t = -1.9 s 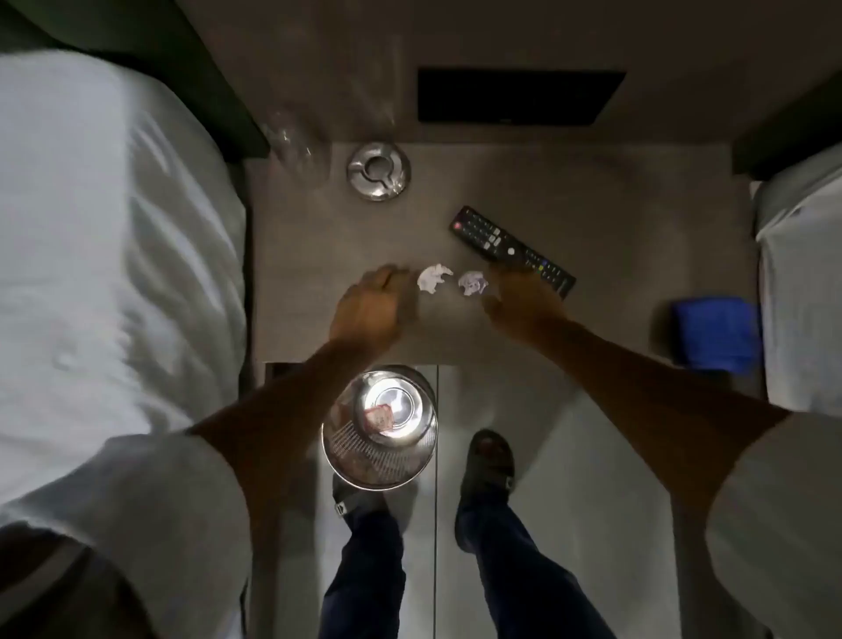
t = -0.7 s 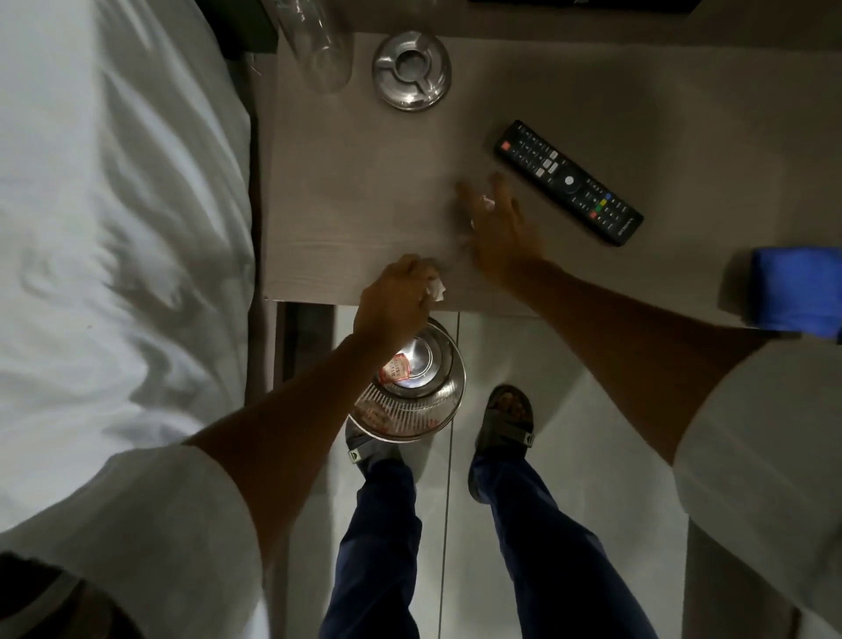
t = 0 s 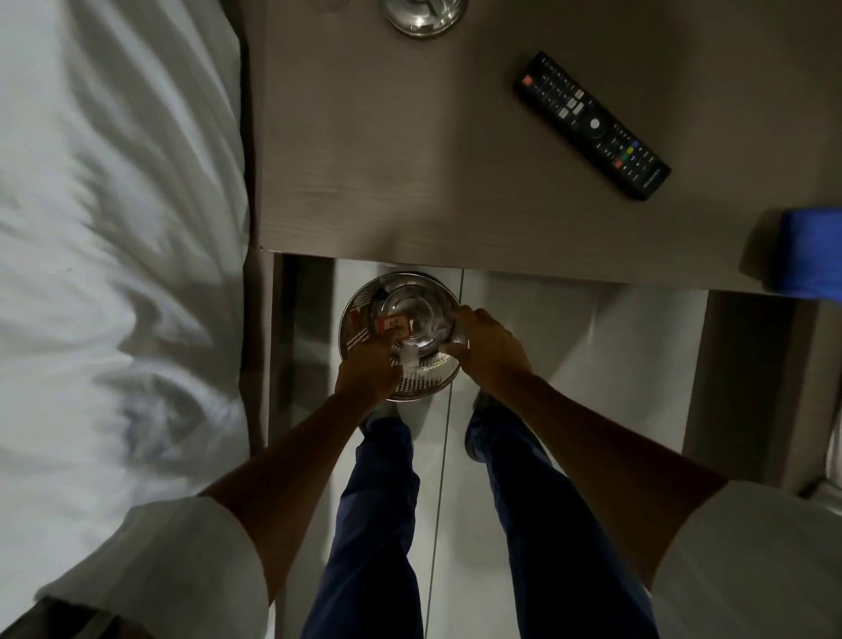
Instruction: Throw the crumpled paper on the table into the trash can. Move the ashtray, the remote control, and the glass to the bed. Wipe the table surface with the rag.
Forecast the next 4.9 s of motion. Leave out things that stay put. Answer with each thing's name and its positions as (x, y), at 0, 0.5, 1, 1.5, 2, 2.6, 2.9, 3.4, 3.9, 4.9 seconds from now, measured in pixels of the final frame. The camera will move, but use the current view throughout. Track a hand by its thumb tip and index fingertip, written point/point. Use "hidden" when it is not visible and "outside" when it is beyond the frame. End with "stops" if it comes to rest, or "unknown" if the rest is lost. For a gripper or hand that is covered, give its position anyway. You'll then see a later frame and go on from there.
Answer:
round metal ashtray: (424, 12) (424, 12) (433, 0) (338, 161) outside outside outside outside outside hidden
black remote control: (593, 125) (593, 125) (577, 131) (451, 155) outside outside stops
blue rag: (810, 253) (810, 253) (810, 253) (810, 253) hidden hidden hidden hidden hidden (728, 240)
left hand: (400, 358)/(404, 329) (434, 170)/(445, 161) (477, 26)/outside (377, 199)/(317, 108) outside outside (219, 36)/outside outside outside (495, 206)/(481, 155)
right hand: (446, 345)/(452, 316) (564, 183)/(589, 149) (600, 176)/(612, 135) (430, 178)/(481, 138) outside outside outside outside outside (692, 254)/(742, 222)

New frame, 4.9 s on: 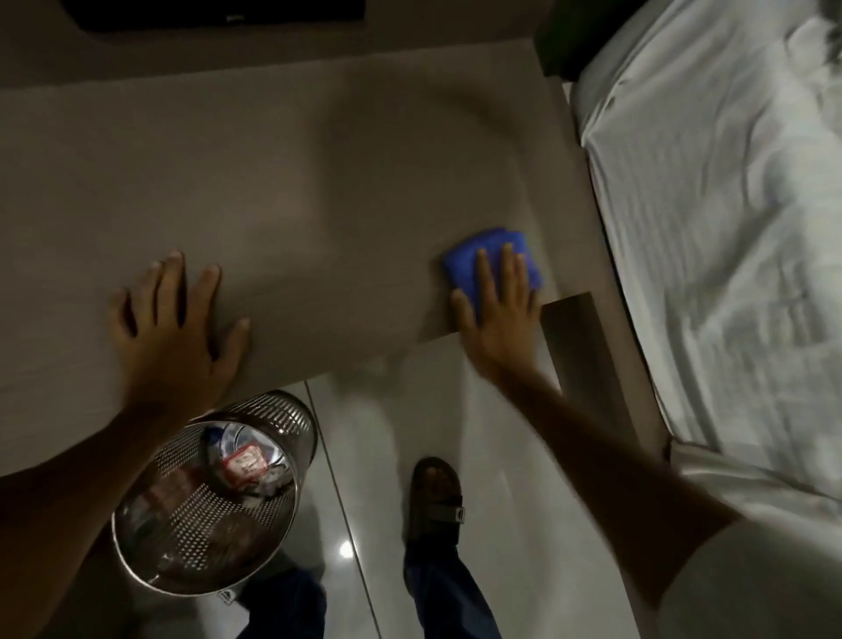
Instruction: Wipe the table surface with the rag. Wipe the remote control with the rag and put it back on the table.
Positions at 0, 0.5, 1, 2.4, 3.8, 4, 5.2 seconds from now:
blue rag: (492, 267) (571, 215) (403, 204) (146, 84) (124, 387) (361, 315) hidden
left hand: (242, 321)/(206, 272) (240, 319)/(204, 272) (240, 324)/(204, 273) (96, 357)/(68, 309) (57, 536)/outside (73, 527)/outside outside
right hand: (459, 296)/(485, 253) (542, 222)/(571, 199) (408, 238)/(423, 206) (127, 130)/(148, 99) (151, 445)/(127, 388) (331, 339)/(366, 303) outside

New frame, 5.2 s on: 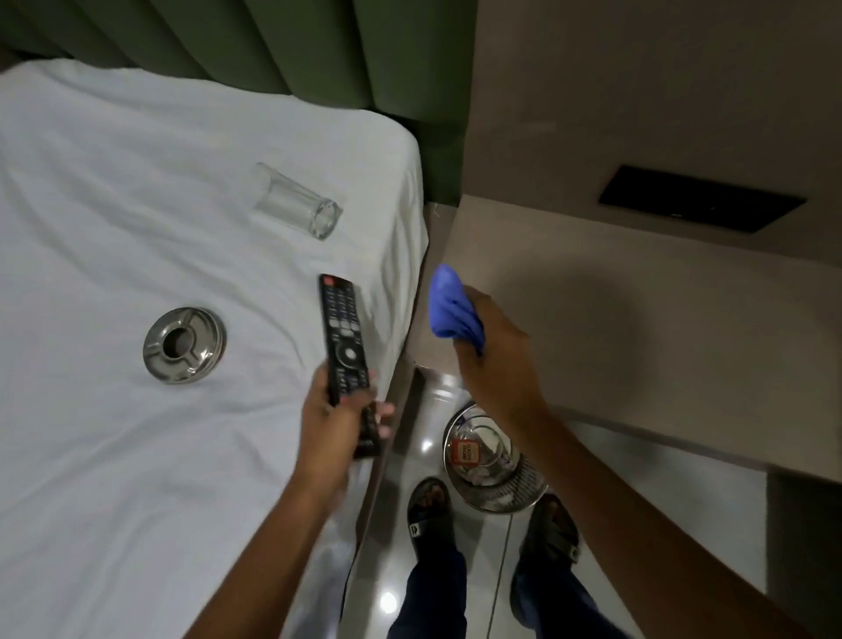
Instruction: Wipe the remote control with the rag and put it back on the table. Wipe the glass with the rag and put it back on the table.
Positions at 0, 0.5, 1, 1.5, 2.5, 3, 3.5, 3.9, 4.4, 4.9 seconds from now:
black remote control: (347, 361) (515, 372) (614, 342) (603, 339) (611, 334) stops
clear drinking glass: (297, 202) (297, 202) hidden hidden (348, 266) (427, 314) (501, 294) (545, 292) (497, 219) (499, 214)
blue rag: (455, 308) (530, 371) (710, 416) (712, 408) (384, 253) (496, 294) (537, 303) (602, 297) (599, 329) (569, 318)
left hand: (373, 384)/(365, 364) (470, 330)/(542, 367) (624, 336)/(623, 346) (605, 327)/(576, 327) (341, 289)/(343, 238) (406, 353)/(407, 298) (518, 335)/(478, 333) (571, 343)/(537, 307) (517, 248)/(483, 229) (505, 262)/(475, 225)
right hand: (461, 335)/(462, 293) (551, 406)/(521, 363) (733, 418)/(706, 421) (731, 417)/(710, 405) (394, 287)/(386, 233) (500, 285)/(493, 269) (541, 328)/(530, 300) (602, 290)/(606, 268) (602, 324)/(607, 303) (581, 310)/(577, 299)

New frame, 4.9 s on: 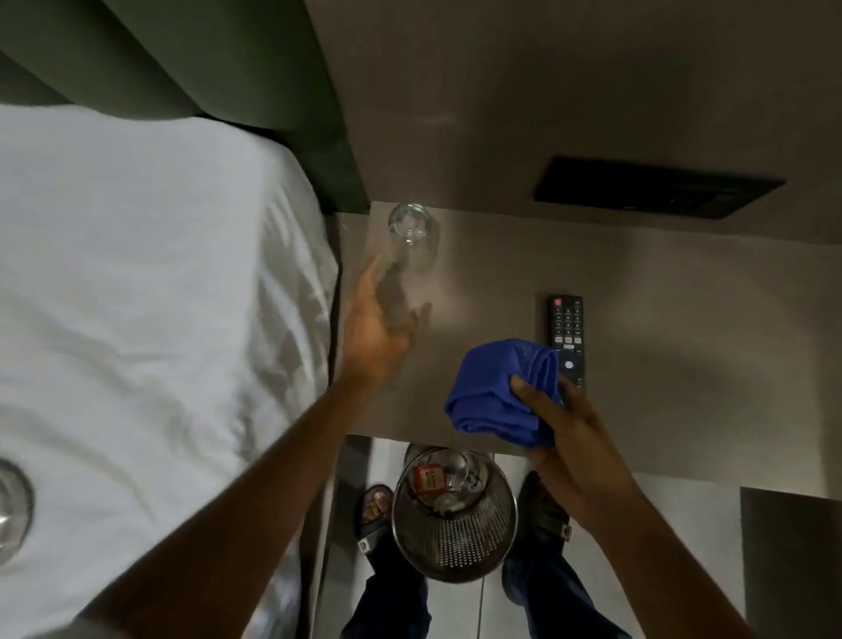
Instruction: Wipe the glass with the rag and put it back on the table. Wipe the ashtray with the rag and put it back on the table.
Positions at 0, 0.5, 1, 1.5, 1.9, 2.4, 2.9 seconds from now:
round metal ashtray: (12, 511) (12, 511) (114, 517) (318, 450) (472, 315) (483, 265) (533, 263)
blue rag: (505, 391) (304, 464) (121, 488) (362, 420) (486, 395) (569, 413) (684, 444)
left hand: (421, 311)/(378, 260) outside (53, 512)/(63, 493) (290, 465)/(299, 432) (443, 323)/(442, 310) (455, 285)/(446, 276) (672, 446)/(638, 407)
right hand: (517, 388)/(515, 357) (315, 469)/(303, 408) (152, 528)/(135, 454) (356, 487)/(345, 420) (481, 463)/(468, 402) (562, 413)/(578, 382) (715, 435)/(742, 431)

